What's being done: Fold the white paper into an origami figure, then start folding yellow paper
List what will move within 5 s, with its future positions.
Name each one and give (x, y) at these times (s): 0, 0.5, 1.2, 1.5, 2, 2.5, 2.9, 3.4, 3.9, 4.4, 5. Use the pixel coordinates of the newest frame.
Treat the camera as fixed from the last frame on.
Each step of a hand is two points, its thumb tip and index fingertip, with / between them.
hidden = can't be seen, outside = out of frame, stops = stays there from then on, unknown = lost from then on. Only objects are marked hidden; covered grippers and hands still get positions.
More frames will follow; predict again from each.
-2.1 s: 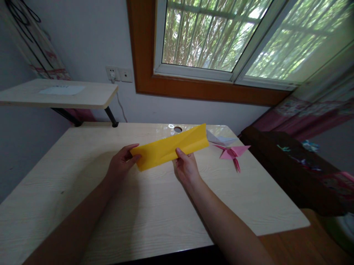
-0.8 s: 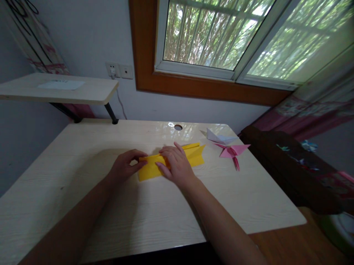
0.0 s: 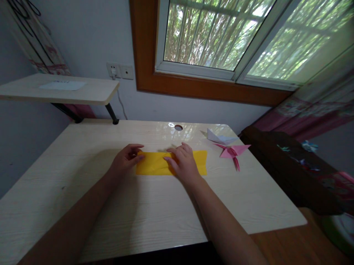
yellow folded paper: (167, 165) (168, 165) (164, 151) (158, 137) (165, 163) (158, 167) (162, 160) (185, 161) (189, 144) (163, 191) (168, 208)
left hand: (144, 156)/(143, 148) (147, 158)/(144, 143) (134, 146)/(137, 140) (120, 141)/(129, 137) (131, 143)/(137, 138) (136, 148)/(132, 137) (143, 154)/(138, 139) (145, 155)/(145, 146) (131, 144)/(136, 141) (141, 149)/(139, 139) (149, 162)/(152, 155)
right hand: (166, 158)/(167, 152) (167, 158)/(167, 149) (175, 155)/(169, 149) (176, 155)/(179, 144) (169, 154)/(170, 143) (166, 167)/(164, 150) (175, 155)/(171, 146) (159, 165)/(153, 157) (195, 143)/(191, 140) (157, 166)/(155, 162) (157, 159)/(159, 158)

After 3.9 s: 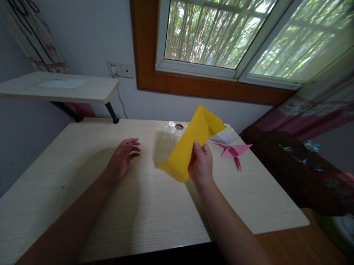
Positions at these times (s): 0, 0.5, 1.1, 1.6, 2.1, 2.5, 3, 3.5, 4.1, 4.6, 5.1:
yellow folded paper: (190, 144) (164, 191) (168, 208) (169, 211) (168, 209) (168, 212) (167, 213) (169, 214) (170, 210) (164, 209) (157, 208)
left hand: (132, 143)/(137, 140) (141, 148)/(139, 138) (149, 161)/(152, 155) (150, 162)/(155, 156) (148, 158)/(152, 153) (148, 160)/(154, 154) (149, 161)/(155, 156) (150, 163)/(156, 158) (149, 160)/(151, 150) (148, 158)/(149, 152) (145, 151)/(146, 152)
right hand: (196, 142)/(192, 139) (157, 165)/(155, 161) (157, 159)/(160, 157) (156, 159)/(159, 158) (157, 159)/(159, 158) (158, 159)/(159, 157) (157, 160)/(158, 158) (157, 159)/(159, 159) (163, 155)/(165, 154) (166, 153)/(170, 150) (166, 153)/(171, 150)

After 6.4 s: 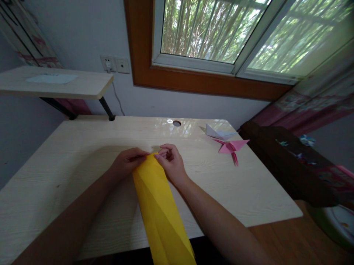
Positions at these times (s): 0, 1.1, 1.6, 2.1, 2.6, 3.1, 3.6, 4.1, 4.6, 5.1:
yellow folded paper: (160, 210) (161, 210) (162, 211) (165, 208) (163, 209) (161, 210) (159, 204) (149, 201) (153, 180) (145, 180)
left hand: (146, 159)/(149, 155) (146, 158)/(150, 155) (146, 159)/(151, 155) (146, 158)/(150, 154) (145, 158)/(150, 154) (146, 159)/(150, 154) (146, 154)/(145, 147) (144, 151)/(146, 152) (149, 159)/(146, 143) (145, 160)/(143, 141)
right hand: (156, 156)/(161, 148) (151, 159)/(154, 161) (152, 159)/(153, 160) (155, 155)/(154, 156) (154, 157)/(155, 152) (155, 155)/(155, 156) (163, 149)/(162, 150) (164, 148)/(164, 150) (183, 142)/(182, 144) (180, 149)/(177, 136)

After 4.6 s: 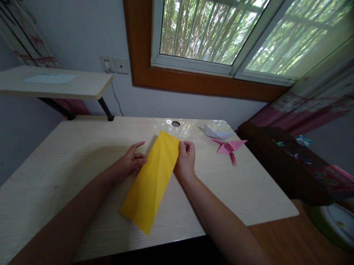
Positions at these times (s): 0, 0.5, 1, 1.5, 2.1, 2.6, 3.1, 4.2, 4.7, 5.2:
yellow folded paper: (152, 180) (144, 180) (131, 175) (157, 150) (150, 157) (154, 156) (156, 152) (158, 152) stops
left hand: (148, 160)/(144, 143) (144, 160)/(142, 142) (140, 159)/(145, 148) (118, 137)/(124, 135) (131, 150)/(130, 144) (134, 150)/(131, 147) (130, 147)/(127, 142) (131, 147)/(125, 146) (131, 147)/(125, 148) (131, 147)/(126, 144)
right hand: (182, 142)/(181, 144) (179, 149)/(176, 137) (172, 151)/(169, 150) (183, 149)/(183, 147) (177, 147)/(178, 136) (181, 140)/(181, 144) (185, 138)/(185, 142) stops

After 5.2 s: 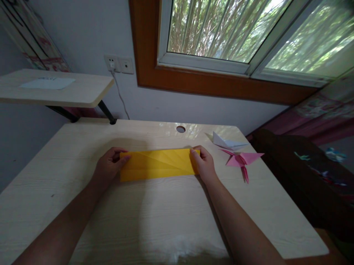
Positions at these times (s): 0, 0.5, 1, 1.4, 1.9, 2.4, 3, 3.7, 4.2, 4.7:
right hand: (192, 150)/(192, 154) (192, 150)/(192, 154) (192, 149)/(193, 154) (193, 149)/(195, 152) (195, 148)/(195, 150) (195, 147)/(197, 151) (194, 149)/(200, 148) (194, 149)/(198, 142) (193, 150)/(197, 143) (191, 153)/(189, 151)

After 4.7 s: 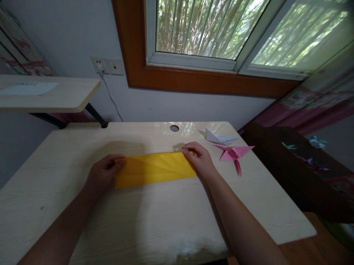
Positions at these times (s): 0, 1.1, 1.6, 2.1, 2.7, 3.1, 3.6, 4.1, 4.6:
yellow folded paper: (156, 169) (153, 175) (155, 176) (154, 178) (155, 179) (152, 179) (152, 179) (153, 175) (154, 174)
left hand: (125, 162)/(123, 159) (127, 160)/(123, 155) (129, 162)/(125, 159) (130, 163)/(128, 160) (127, 161)/(124, 154) (127, 160)/(124, 154) (128, 161)/(126, 157) (122, 156)/(124, 153) (121, 154)/(126, 155)
right hand: (185, 151)/(183, 150) (134, 159)/(131, 155) (135, 161)/(133, 158) (134, 162)/(132, 160) (134, 162)/(131, 157) (134, 162)/(129, 158) (135, 161)/(129, 157) (138, 157)/(132, 154) (138, 156)/(133, 154)

